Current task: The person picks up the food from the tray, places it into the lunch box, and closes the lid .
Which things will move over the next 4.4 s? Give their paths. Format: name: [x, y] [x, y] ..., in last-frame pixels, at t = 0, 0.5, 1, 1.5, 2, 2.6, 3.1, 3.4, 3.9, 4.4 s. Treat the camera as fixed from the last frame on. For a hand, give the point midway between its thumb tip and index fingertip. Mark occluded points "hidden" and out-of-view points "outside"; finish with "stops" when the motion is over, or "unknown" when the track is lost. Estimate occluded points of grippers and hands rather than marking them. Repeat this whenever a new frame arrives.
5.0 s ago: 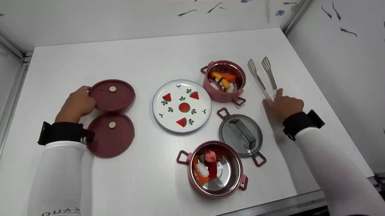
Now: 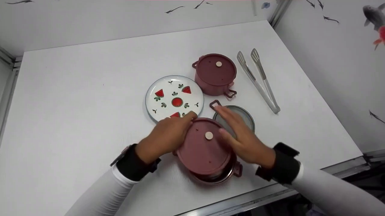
maroon inner lid with cream knob: [204, 146] [209, 157] [199, 154] [194, 143] stops
pink lunch box pot with steel interior: [209, 163] [209, 163] [199, 159] [195, 148] stops
left hand: [197, 123] [200, 134] [191, 132] [181, 125] [193, 124] stops
right hand: [220, 117] [220, 143] [208, 136] [202, 124] [200, 121] [195, 121] stops

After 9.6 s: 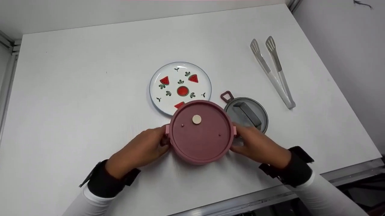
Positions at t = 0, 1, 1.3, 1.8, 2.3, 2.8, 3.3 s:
left hand: [176, 141] [188, 111] [186, 112] [184, 112] stops
right hand: [226, 137] [220, 113] stops

